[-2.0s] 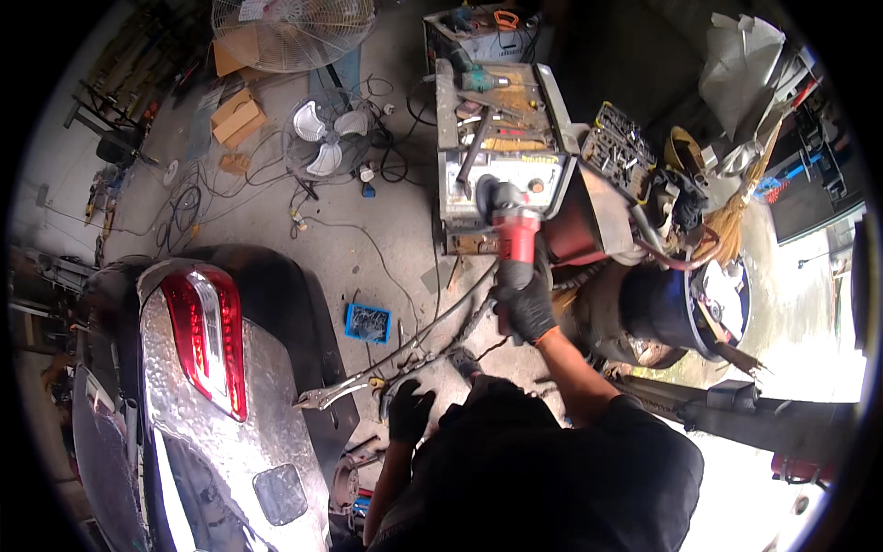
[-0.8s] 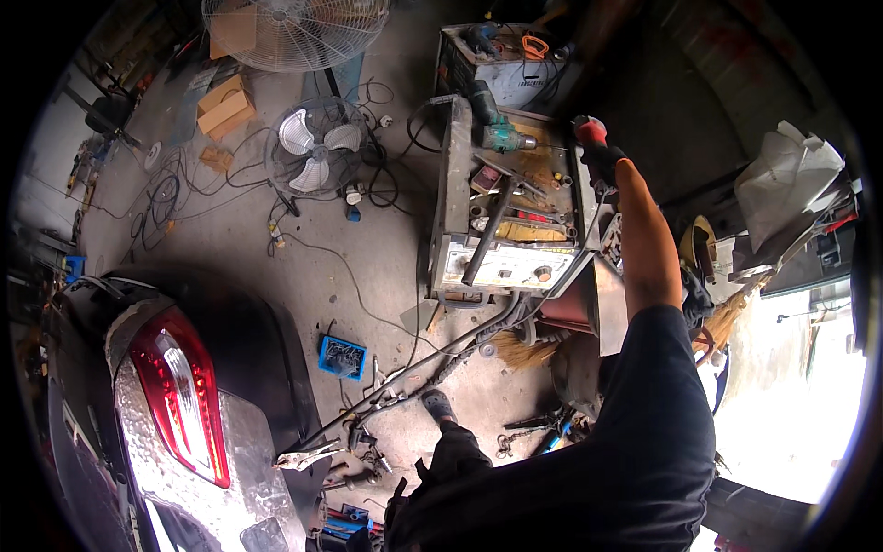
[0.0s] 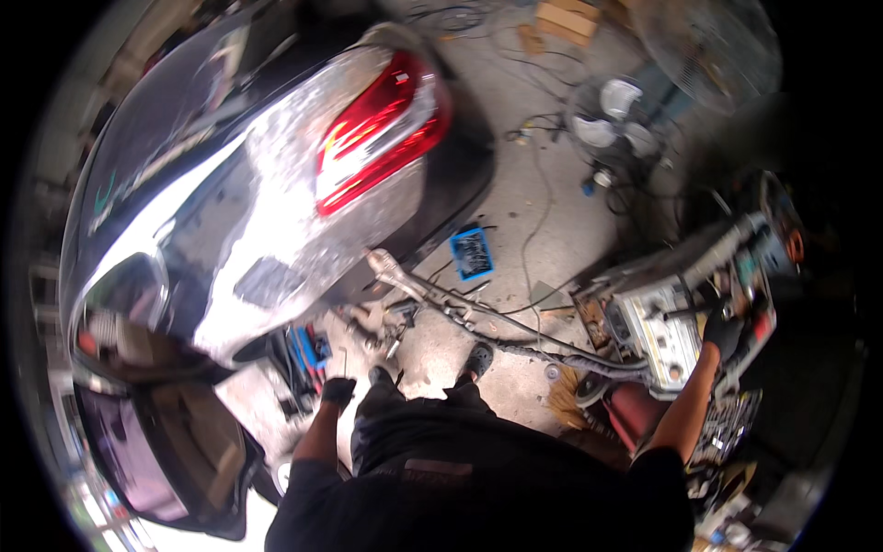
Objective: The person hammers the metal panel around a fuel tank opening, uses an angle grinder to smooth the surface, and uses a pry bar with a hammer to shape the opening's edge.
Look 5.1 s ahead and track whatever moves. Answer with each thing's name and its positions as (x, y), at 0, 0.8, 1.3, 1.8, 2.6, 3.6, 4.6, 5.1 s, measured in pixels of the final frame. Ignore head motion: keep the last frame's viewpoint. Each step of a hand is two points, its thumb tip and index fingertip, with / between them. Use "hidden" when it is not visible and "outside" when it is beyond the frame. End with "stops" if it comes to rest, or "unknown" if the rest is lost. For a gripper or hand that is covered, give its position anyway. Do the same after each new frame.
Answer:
long-headed pick hammer: (704, 308) (700, 317) (410, 291) (372, 289) (382, 295) (387, 303) (379, 302) (345, 278)
left hand: (351, 386)/(346, 394) (293, 291)/(294, 273) (300, 294)/(299, 274) (246, 271)/(219, 270) (244, 269)/(217, 271) (245, 268)/(218, 269) (241, 262)/(216, 260) (254, 279)/(237, 269)
right hand: (718, 299)/(723, 312) (683, 307)/(674, 310) (413, 307)/(407, 295) (368, 311)/(372, 295) (360, 292)/(359, 282) (360, 292)/(361, 278) (353, 290)/(352, 273) (351, 287)/(348, 275)

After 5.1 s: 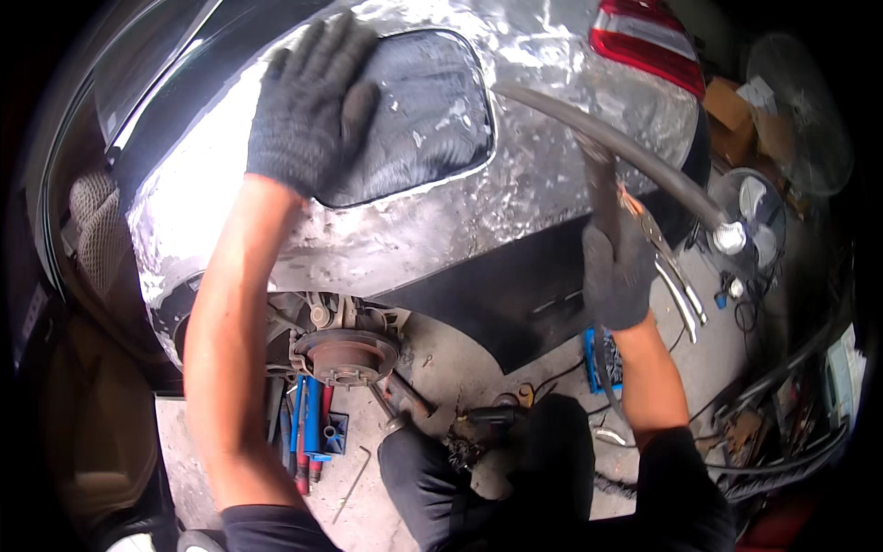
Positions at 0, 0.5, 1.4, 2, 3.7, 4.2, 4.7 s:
long-headed pick hammer: (602, 186) (592, 201) (591, 222) (618, 333) (528, 410) (527, 412) (521, 410)
left hand: (368, 88)/(362, 35) (349, 183)/(338, 102) (329, 196)/(318, 129) (437, 189)/(401, 129) (282, 125)/(220, 95) unknown
right hand: (594, 227)/(600, 189) (575, 241)/(581, 223) (568, 249)/(578, 214) (586, 355)/(572, 359) (516, 436)/(515, 446) (514, 438)/(512, 444) (507, 435)/(506, 446)

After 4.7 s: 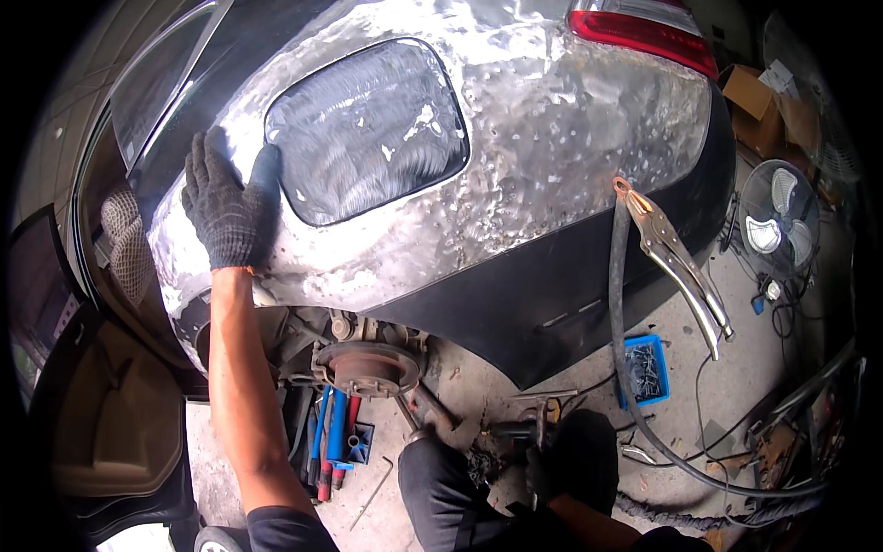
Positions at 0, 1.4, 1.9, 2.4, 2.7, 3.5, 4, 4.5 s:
long-headed pick hammer: (541, 425) (572, 130) (692, 192) (577, 159) (572, 161) (684, 241) (572, 177) (679, 287)
right hand: (525, 451)/(525, 462) (583, 209)/(598, 190) (612, 231)/(615, 214) (593, 223)/(608, 194) (581, 224)/(598, 205) (589, 245)/(617, 225) (583, 241)/(599, 214) (583, 253)/(600, 229)

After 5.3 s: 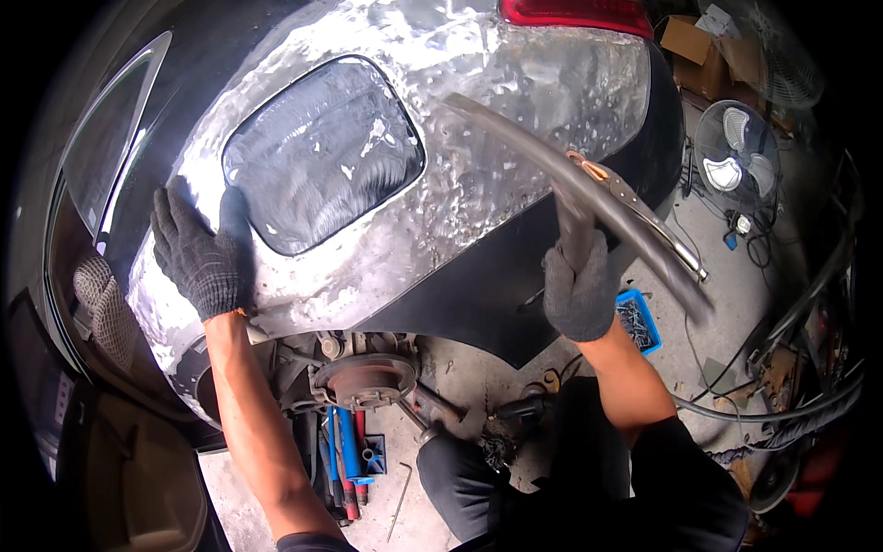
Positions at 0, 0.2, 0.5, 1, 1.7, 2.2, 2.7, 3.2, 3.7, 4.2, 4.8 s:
long-headed pick hammer: (575, 221) (549, 196) (615, 230) (530, 159) (559, 111) (512, 104) (521, 83) (481, 54) (582, 211) (584, 284) (590, 255)
right hand: (539, 238)/(548, 219) (550, 238)/(565, 214) (576, 242)/(588, 220) (542, 201)/(562, 173) (532, 184)/(554, 168) (529, 166)/(551, 156) (498, 146)/(526, 142) (473, 122)/(505, 113) (553, 260)/(553, 264) (565, 331)/(561, 339) (568, 302)/(559, 299)

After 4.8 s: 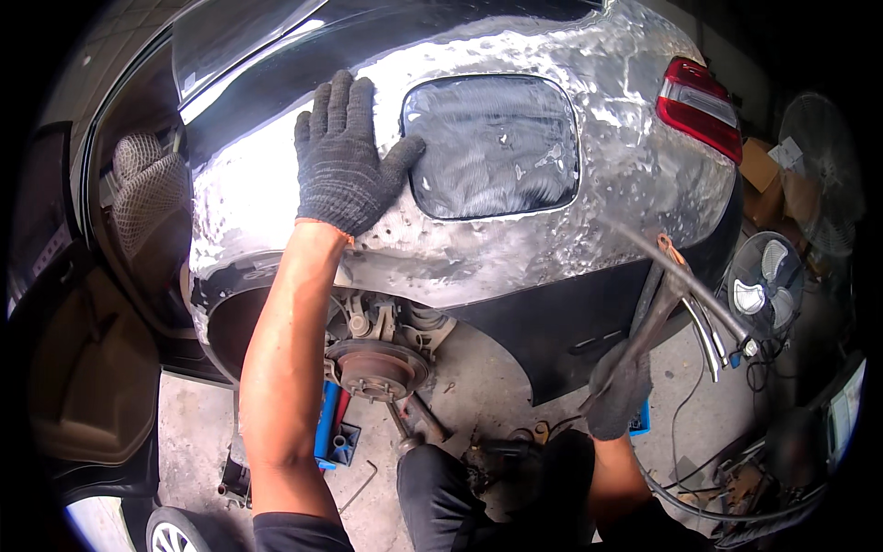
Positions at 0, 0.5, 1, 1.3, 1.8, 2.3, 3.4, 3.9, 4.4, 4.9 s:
long-headed pick hammer: (654, 320) (626, 109) (473, 114) (477, 113) (556, 74) (725, 167) (562, 82) (707, 110) (549, 106) (635, 252)
right hand: (628, 352)/(616, 349) (593, 203)/(594, 198) (509, 184)/(532, 177) (510, 181)/(538, 180) (556, 162)/(576, 154) (582, 175)/(588, 172) (575, 158)/(598, 161) (602, 160)/(616, 158) (574, 171)/(596, 168) (608, 305)/(615, 286)

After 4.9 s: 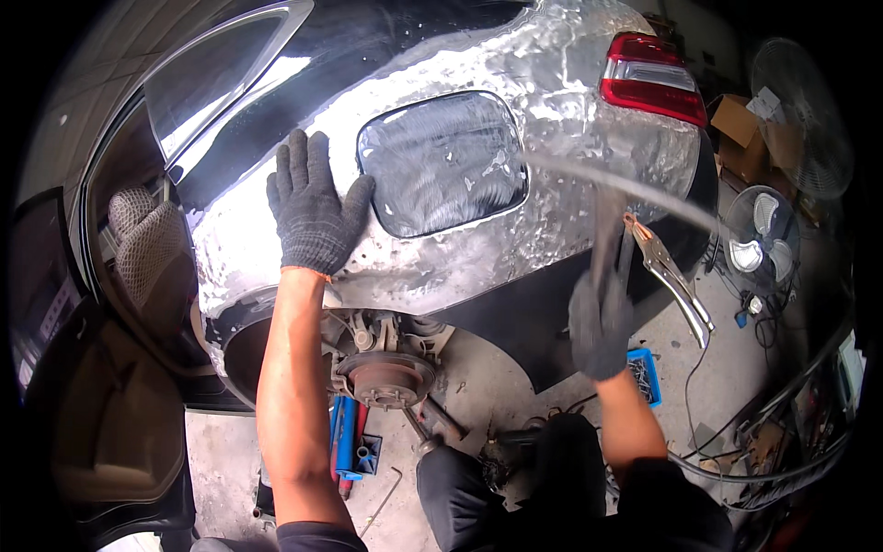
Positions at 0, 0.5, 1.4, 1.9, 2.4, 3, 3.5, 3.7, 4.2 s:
long-headed pick hammer: (607, 232) (533, 451) (512, 466) (511, 537) (585, 534) (634, 502) (618, 506) (612, 508) (571, 510)
left hand: (364, 177)/(314, 131) (356, 178)/(314, 129) (349, 174)/(307, 126) (372, 201)/(301, 146) (363, 239)/(278, 189) (343, 229)/(266, 180) (324, 236)/(254, 178) (327, 240)/(254, 186) (297, 162)/(247, 143)
right hand: (588, 286)/(592, 267) (526, 454)/(526, 459) (506, 489)/(516, 497) outside outside (621, 521)/(635, 524) (599, 544)/outside (606, 536)/(619, 544) (594, 547)/outside

